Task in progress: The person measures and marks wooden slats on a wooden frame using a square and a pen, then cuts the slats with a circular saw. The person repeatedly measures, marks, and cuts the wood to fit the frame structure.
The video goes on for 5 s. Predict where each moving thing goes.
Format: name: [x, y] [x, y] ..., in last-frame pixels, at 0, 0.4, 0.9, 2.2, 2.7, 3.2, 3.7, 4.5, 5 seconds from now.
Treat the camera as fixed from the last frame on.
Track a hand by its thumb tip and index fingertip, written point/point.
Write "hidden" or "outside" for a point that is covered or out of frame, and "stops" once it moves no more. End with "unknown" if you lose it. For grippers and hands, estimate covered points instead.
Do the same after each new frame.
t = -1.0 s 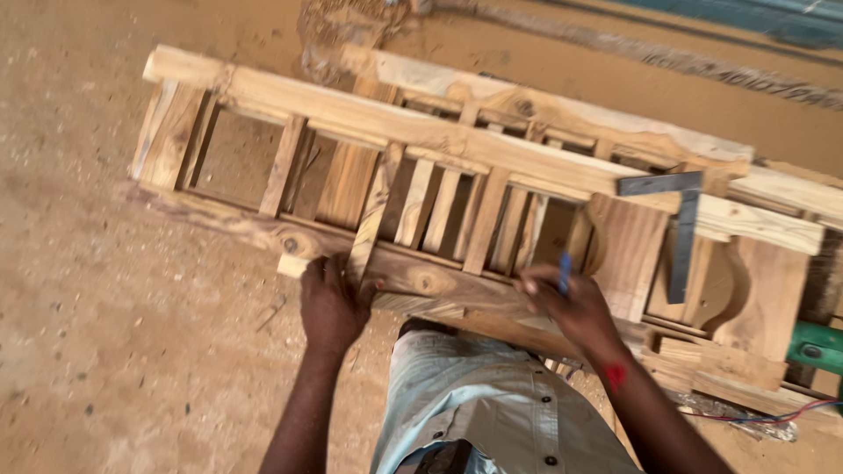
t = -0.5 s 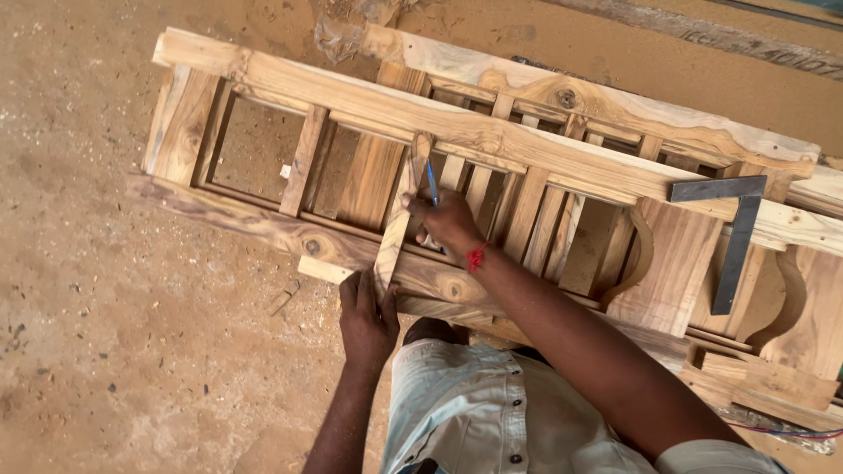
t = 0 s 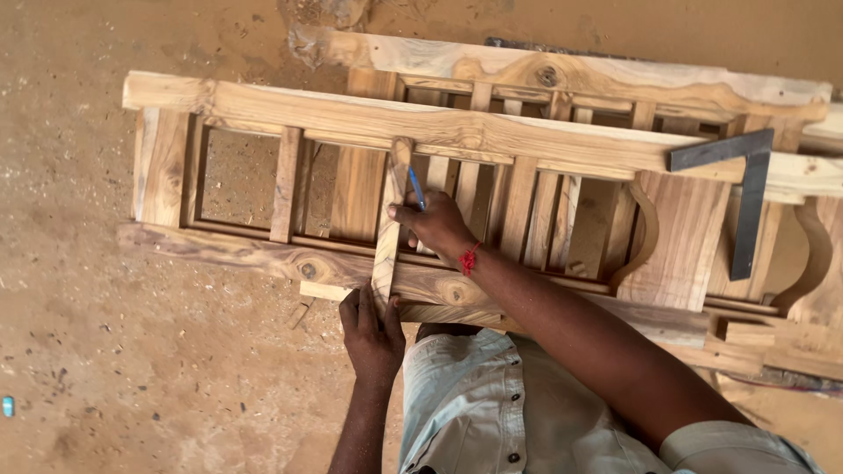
short pale wooden slat: [391, 221] [387, 222] [390, 220] [394, 223] [395, 222] [395, 225] [391, 226] [404, 253] [407, 250]
blue ballpoint pen: [416, 188] [417, 196] [472, 252] [440, 274] [440, 276] [440, 276] [459, 259] [403, 231] [407, 236]
left hand: [394, 299]/[367, 281] [392, 297]/[366, 281] [391, 299]/[364, 281] [395, 304]/[366, 285] [395, 306]/[367, 286] [395, 307]/[369, 288] [392, 305]/[365, 286] [409, 341]/[386, 307] [410, 339]/[389, 304]
right hand: [388, 210]/[399, 216] [404, 218]/[417, 181] [466, 267]/[455, 245] [412, 276]/[414, 267] [413, 277]/[413, 269] [414, 279]/[414, 269] [430, 262]/[429, 257] [405, 271]/[404, 270] [409, 274]/[408, 272]

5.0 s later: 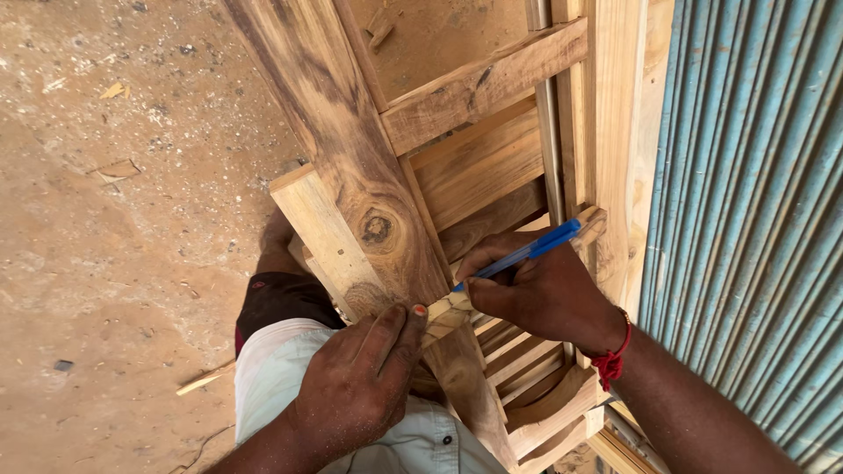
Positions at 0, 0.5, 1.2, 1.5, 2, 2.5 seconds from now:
short pale wooden slat: [507, 274] [504, 276] [553, 344] [635, 414] [638, 472] [564, 434]
blue ballpoint pen: [518, 255] [524, 252] [612, 373] outside [586, 467] [563, 363]
metal try square: [641, 382] [641, 382] [641, 382] [641, 382] [641, 382] [598, 342]
left hand: [400, 359]/[420, 306] [399, 360]/[420, 304] [436, 383]/[482, 350] [628, 429]/[664, 445] outside/[620, 463] [541, 433]/[561, 419]
right hand: [473, 291]/[467, 282] [475, 289]/[467, 279] [576, 358]/[577, 320] [635, 456]/[682, 446] [588, 445]/[611, 445] [563, 357]/[578, 356]

